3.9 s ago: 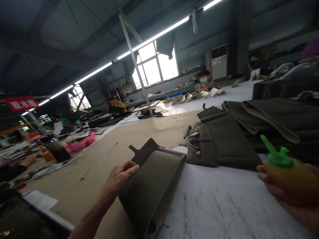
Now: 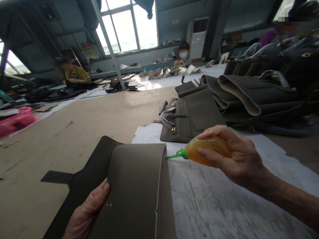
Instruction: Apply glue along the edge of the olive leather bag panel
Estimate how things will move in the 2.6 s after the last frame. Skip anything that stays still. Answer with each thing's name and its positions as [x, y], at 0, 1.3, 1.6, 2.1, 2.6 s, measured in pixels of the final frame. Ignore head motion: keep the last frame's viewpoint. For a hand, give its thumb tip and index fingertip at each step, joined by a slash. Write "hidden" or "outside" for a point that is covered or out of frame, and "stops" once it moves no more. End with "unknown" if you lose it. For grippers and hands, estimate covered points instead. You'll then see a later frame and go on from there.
olive leather bag panel with flap: [127, 193] [126, 208] [124, 214] [125, 224] [126, 234]
glue squeeze bottle with green nozzle: [205, 150] [254, 215] outside outside outside
left hand: [111, 189]/[116, 187] [113, 187]/[118, 176] [115, 188]/[122, 182] [118, 191]/[120, 176] [117, 198]/[118, 175]
right hand: [199, 147]/[203, 138] [237, 205]/[235, 191] [253, 232]/[246, 205] outside/[252, 218] outside/[250, 218]

